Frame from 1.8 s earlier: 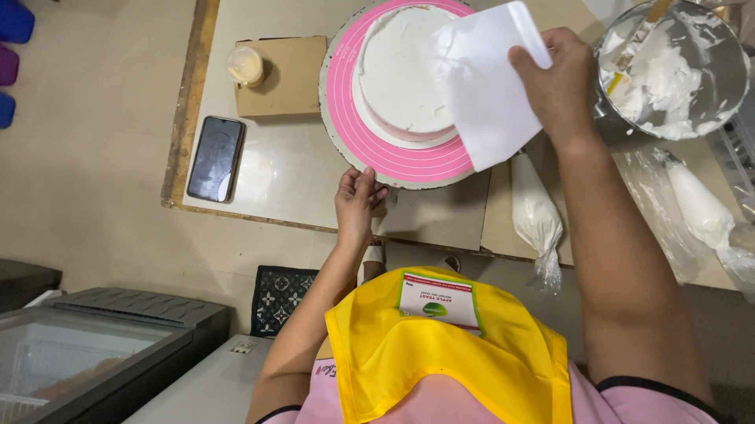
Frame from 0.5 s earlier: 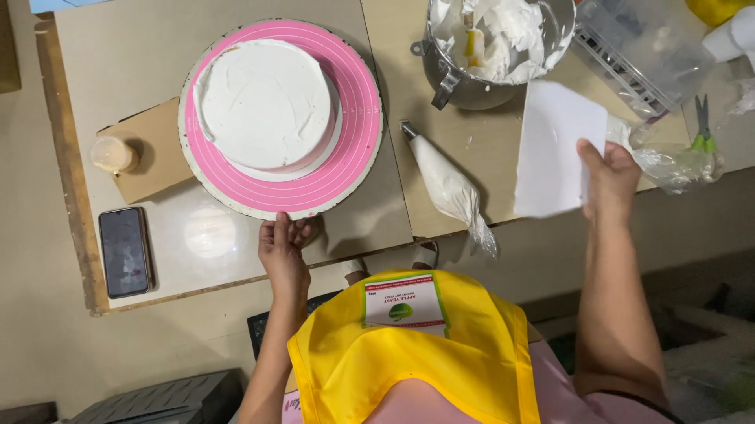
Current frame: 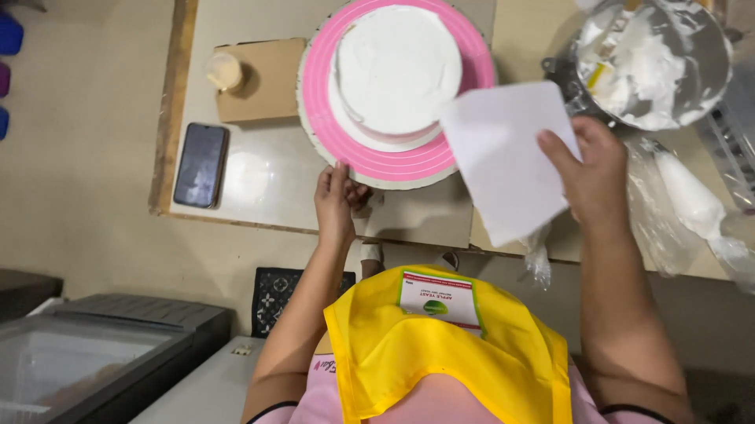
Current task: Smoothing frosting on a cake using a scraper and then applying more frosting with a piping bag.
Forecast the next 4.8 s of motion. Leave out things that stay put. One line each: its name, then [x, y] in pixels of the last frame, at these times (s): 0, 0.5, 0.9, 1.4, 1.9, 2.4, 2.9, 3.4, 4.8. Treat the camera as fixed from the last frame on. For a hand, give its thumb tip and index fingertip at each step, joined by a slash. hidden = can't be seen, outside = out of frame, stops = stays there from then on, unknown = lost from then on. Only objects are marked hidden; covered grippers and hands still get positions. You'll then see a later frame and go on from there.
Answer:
white plastic scraper: [511, 159] [406, 117] [445, 92] [616, 91] [695, 121] [662, 185] [600, 189] [418, 118] [706, 120]
left hand: [340, 162]/[344, 172] [345, 168]/[340, 183] [346, 168]/[343, 183] [347, 171]/[347, 177] [351, 169]/[351, 182] [362, 175]/[360, 187] [375, 176]/[371, 173] [345, 168]/[340, 179] [348, 167]/[346, 178]
right hand: [542, 136]/[553, 131] [419, 83]/[436, 74] [462, 58]/[477, 56] [659, 64]/[669, 70] [729, 127]/[730, 134] [694, 186]/[695, 199] [643, 173]/[648, 171] [436, 86]/[451, 68] [745, 131]/[740, 133]

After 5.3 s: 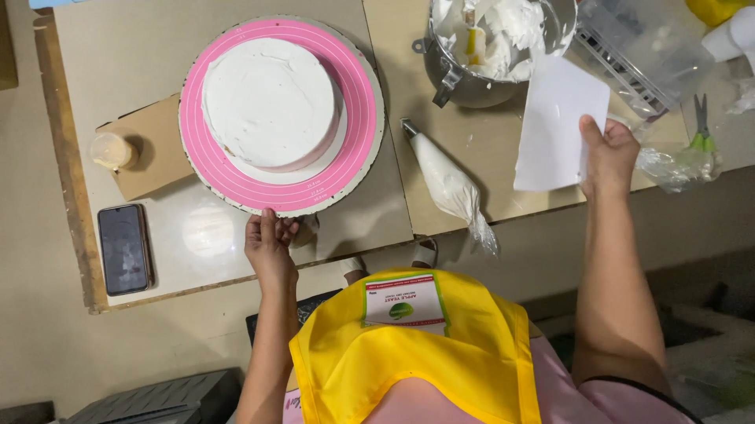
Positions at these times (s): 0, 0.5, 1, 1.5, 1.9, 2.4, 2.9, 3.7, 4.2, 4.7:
white plastic scraper: [559, 124] [463, 148] [296, 129] [257, 144] [302, 112] [543, 57] [570, 50] [631, 114] [596, 66] [626, 101]
pink turntable with frosted cake: [282, 115] [273, 121] [269, 126] [268, 123] [269, 123] [275, 119] [282, 117] stops
left hand: [266, 211]/[268, 221] [278, 210]/[283, 220] [276, 210]/[275, 229] [274, 209]/[277, 216] [272, 210]/[276, 212] [268, 209]/[272, 219] [263, 204]/[268, 218] [269, 205]/[278, 216] [270, 207]/[278, 215] [272, 206]/[273, 226]
right hand: [585, 117]/[589, 125] [490, 121]/[498, 111] [316, 84]/[334, 88] [274, 101]/[295, 99] [314, 71]/[335, 70] [584, 16]/[587, 36] [603, 44]/[605, 53] [641, 128]/[623, 128] [588, 93]/[574, 88] [664, 101]/[665, 108]

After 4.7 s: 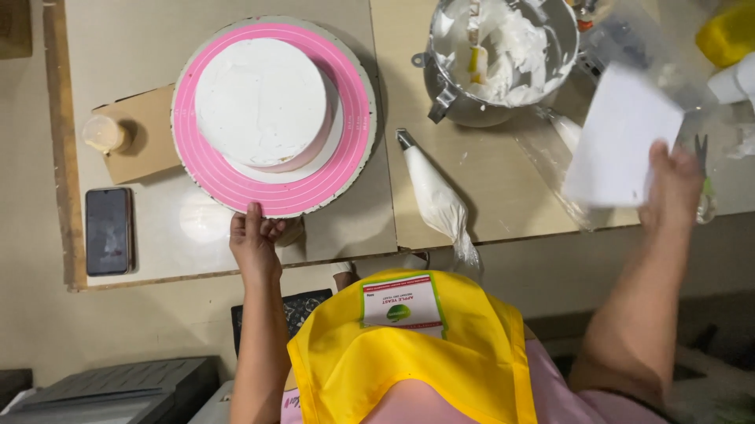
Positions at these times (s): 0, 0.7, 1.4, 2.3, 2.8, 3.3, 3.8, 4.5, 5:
white plastic scraper: [621, 137] [492, 205] [503, 216] stops
piping bag of white frosting: [436, 196] [436, 196] [436, 196] [513, 133] [488, 176] [486, 159] [493, 128] [436, 174] [425, 153]
small crumpled cloth: [291, 233] [301, 232] [351, 221] hidden hidden [336, 223] stops
left hand: [254, 204]/[253, 224] [300, 248]/[297, 238] [334, 241]/[332, 241] [497, 156]/[503, 115] [542, 128]/[559, 104] [510, 21]/[510, 73] [494, 229]/[501, 225] [398, 193]/[408, 179] [343, 223]/[334, 209]
right hand: [658, 141]/[659, 148] [472, 203]/[477, 193] [382, 222]/[382, 218] [574, 174]/[546, 128] [541, 106]/[519, 155] [564, 113]/[551, 139] [461, 152]/[472, 143] [482, 160]/[475, 161] [468, 132]/[461, 140]

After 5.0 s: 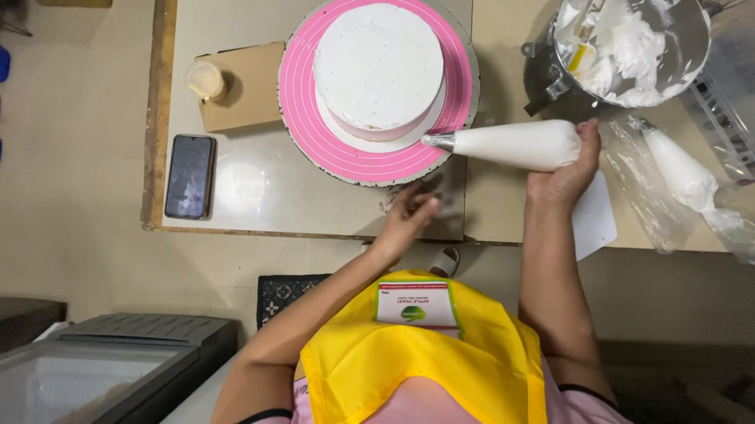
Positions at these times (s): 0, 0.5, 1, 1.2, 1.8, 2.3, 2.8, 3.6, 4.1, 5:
piping bag of white frosting: [517, 144] [499, 134] [501, 133] [504, 133] [509, 130] [509, 128] [512, 127] [515, 133] [522, 134] [517, 124]
left hand: [439, 197]/[419, 185] [383, 186]/[388, 187] [362, 185]/[368, 183] [348, 182]/[353, 180] [297, 156]/[297, 146] [274, 156]/[275, 140] [301, 175]/[310, 160] [312, 182]/[320, 167] [317, 181]/[320, 171] [301, 172]/[301, 150]
right hand: [594, 122]/[580, 130] [577, 110]/[561, 119] [582, 106]/[565, 121] [586, 105]/[569, 120] [593, 97]/[573, 115] [594, 93]/[574, 111] [597, 95]/[576, 113] [600, 100]/[588, 106] [613, 110]/[598, 114] [610, 93]/[586, 114]

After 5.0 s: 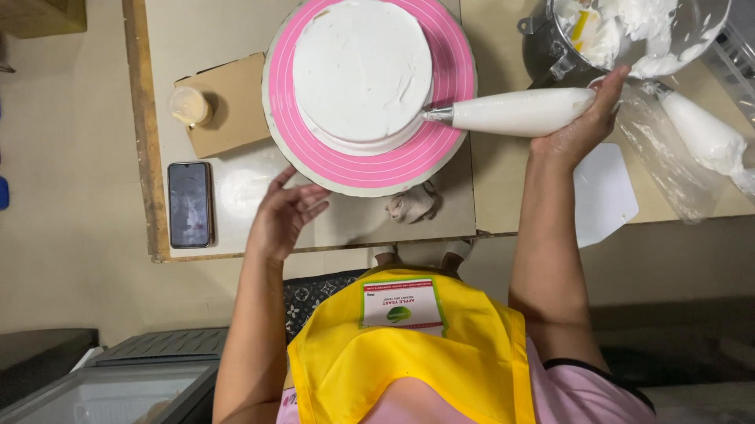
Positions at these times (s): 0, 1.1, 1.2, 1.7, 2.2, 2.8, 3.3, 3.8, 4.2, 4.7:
left hand: [300, 192]/[297, 167] [307, 193]/[307, 172] [306, 194]/[307, 176] [307, 194]/[307, 176] [326, 201]/[315, 184] [263, 173]/[254, 149] [265, 176]/[262, 156] [294, 188]/[291, 164] [288, 186]/[287, 164] [296, 188]/[297, 167]
right hand: [624, 70]/[598, 94] [635, 69]/[603, 102] [635, 69]/[603, 102] [636, 72]/[604, 104] [662, 73]/[614, 91] [652, 47]/[604, 84] [664, 36]/[616, 76] [670, 37]/[621, 77] [667, 38]/[619, 77] [665, 36]/[615, 75]

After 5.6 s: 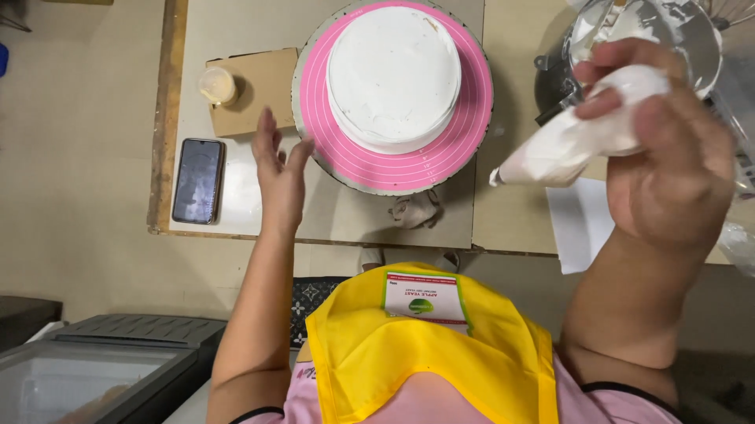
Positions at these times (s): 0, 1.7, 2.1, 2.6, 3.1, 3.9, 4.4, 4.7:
piping bag of white frosting: [574, 135] [618, 44] [533, 58] [515, 61] [539, 41] [525, 31] [530, 28] [530, 27]
pink turntable with frosted cake: [393, 94] [393, 94] [393, 94] [393, 94] [393, 94] [393, 78] stops
left hand: [310, 142]/[272, 114] [585, 31]/[569, 34] [533, 125]/outside [490, 142]/[490, 104] [340, 198]/[318, 180] [327, 183]/[313, 160] [312, 169]/[306, 151] [311, 165]/[309, 150]
right hand: [653, 108]/[604, 120] [510, 65]/[517, 23] outside outside outside outside outside outside

